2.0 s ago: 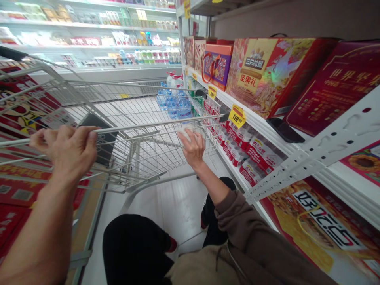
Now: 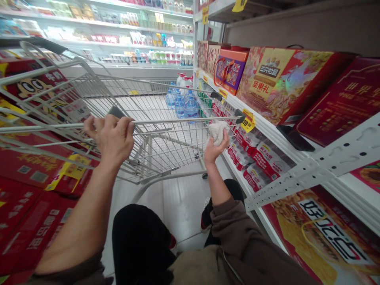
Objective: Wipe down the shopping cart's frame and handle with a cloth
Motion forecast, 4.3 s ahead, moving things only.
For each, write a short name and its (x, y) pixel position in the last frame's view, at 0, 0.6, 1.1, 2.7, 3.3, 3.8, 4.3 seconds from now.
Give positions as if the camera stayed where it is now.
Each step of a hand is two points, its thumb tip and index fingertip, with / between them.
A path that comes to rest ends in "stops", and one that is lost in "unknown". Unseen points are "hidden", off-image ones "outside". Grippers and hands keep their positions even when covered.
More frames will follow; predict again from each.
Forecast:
white cleaning cloth: (218, 131) (206, 130) (195, 133) (127, 145) (74, 135) (44, 130) (44, 144)
left hand: (132, 124)/(134, 125) (123, 125)/(127, 122) (112, 123)/(116, 127) unknown
right hand: (214, 137)/(219, 130) (205, 140)/(203, 132) (193, 141)/(187, 134) (125, 151)/(122, 153) (79, 152)/(74, 153) (52, 151)/(44, 151) (46, 162)/(41, 162)

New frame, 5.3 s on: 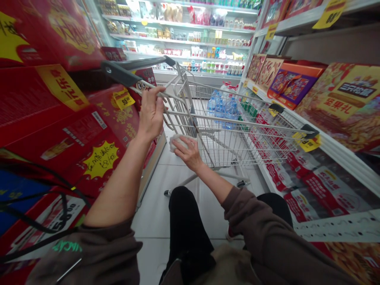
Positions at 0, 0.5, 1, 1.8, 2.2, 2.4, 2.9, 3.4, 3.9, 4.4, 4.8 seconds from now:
white cleaning cloth: (178, 143) (183, 152) (189, 148) (194, 140) (191, 132) (200, 151) (200, 150) (201, 151) (200, 146) (209, 146) (210, 149)
right hand: (175, 151)/(174, 152) (178, 155)/(178, 156) (184, 151)/(184, 151) (193, 146)/(191, 148) (191, 142)/(189, 144) (198, 152)/(198, 154) (197, 152)/(197, 154) (198, 153)/(197, 154) (197, 151)/(196, 152) (206, 153)/(206, 154) (207, 153)/(207, 154)

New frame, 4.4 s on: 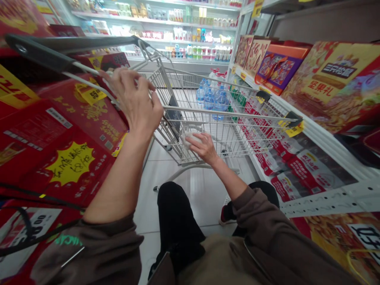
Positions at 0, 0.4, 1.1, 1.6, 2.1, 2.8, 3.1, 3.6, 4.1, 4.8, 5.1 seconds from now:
white cleaning cloth: (191, 140) (193, 143) (200, 131) (210, 135) (224, 143) (242, 133) (248, 139) (263, 135) (269, 144) (287, 144) (276, 145)
left hand: (181, 113)/(178, 113) (186, 103)/(187, 112) (192, 103)/(194, 112) (216, 109)/(215, 113) (245, 112)/(240, 115) (264, 103)/(248, 114) (275, 110)/(255, 119) (284, 113)/(269, 117) (284, 124)/(277, 118) (277, 145)/(276, 137) (262, 142)/(265, 134)
right hand: (189, 147)/(189, 149) (190, 147)/(190, 148) (200, 141)/(192, 136) (211, 142)/(204, 137) (226, 143)/(219, 141) (242, 139)/(236, 136) (250, 142)/(244, 139) (264, 142)/(257, 139) (275, 146)/(266, 142) (285, 151)/(290, 142) (278, 150)/(281, 142)

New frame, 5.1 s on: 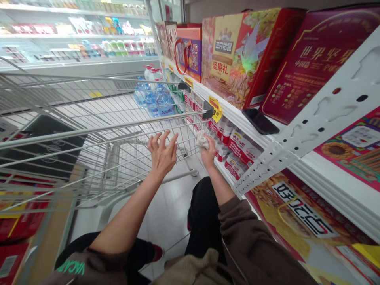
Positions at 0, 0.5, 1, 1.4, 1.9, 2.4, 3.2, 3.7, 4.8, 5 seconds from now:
white cleaning cloth: (202, 139) (210, 135) (193, 143) (188, 145) (203, 139) (199, 139) (172, 153) (165, 158) (163, 156) (155, 141)
left hand: (176, 145)/(178, 135) (165, 151)/(168, 140) (151, 154)/(146, 143) (149, 155)/(146, 143) (132, 161)/(123, 151) (125, 162)/(120, 152) (127, 164)/(121, 153) (118, 168)/(97, 160) (107, 176)/(101, 159) (110, 175)/(102, 159)
right hand: (206, 144)/(205, 134) (207, 145)/(207, 134) (199, 148)/(196, 137) (191, 151)/(188, 140) (202, 146)/(205, 136) (200, 147)/(199, 136) (179, 158)/(172, 150) (172, 162)/(166, 154) (171, 160)/(160, 153) (163, 153)/(151, 147)

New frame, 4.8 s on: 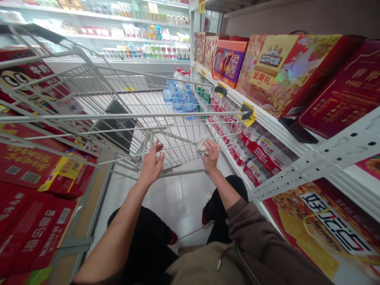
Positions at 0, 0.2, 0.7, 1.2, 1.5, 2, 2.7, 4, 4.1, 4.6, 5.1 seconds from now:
white cleaning cloth: (203, 146) (200, 132) (194, 132) (187, 133) (187, 151) (181, 152) (169, 144) (149, 158) (139, 151) (126, 150) (124, 161)
left hand: (164, 153)/(158, 140) (166, 153)/(159, 140) (157, 150)/(149, 137) (150, 150)/(135, 137) (150, 152)/(139, 139) (143, 154)/(134, 141) (132, 156)/(113, 147) (90, 158)/(93, 150) (83, 157)/(74, 150) (62, 155)/(76, 145) (37, 161)/(75, 147)
right hand: (209, 151)/(202, 144) (203, 144)/(196, 137) (199, 144)/(191, 136) (192, 145)/(184, 138) (192, 155)/(183, 150) (187, 156)/(177, 151) (176, 153)/(165, 146) (152, 159)/(140, 157) (144, 156)/(131, 154) (136, 158)/(122, 157) (123, 168)/(111, 166)

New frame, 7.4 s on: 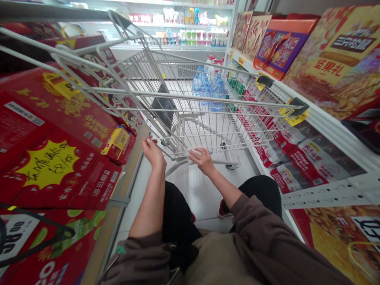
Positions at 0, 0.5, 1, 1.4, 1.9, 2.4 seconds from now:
white cleaning cloth: (194, 154) (201, 154) (218, 143) (220, 146) (222, 140) (226, 145)
left hand: (149, 140)/(151, 138) (194, 135)/(195, 129) (197, 137)/(201, 134) (201, 137)/(202, 133) (207, 136)/(203, 131) (224, 135)/(222, 130)
right hand: (192, 156)/(186, 155) (198, 155)/(194, 153) (215, 147)/(209, 143) (215, 148)/(209, 146) (221, 147)/(214, 145) (226, 147)/(222, 146)

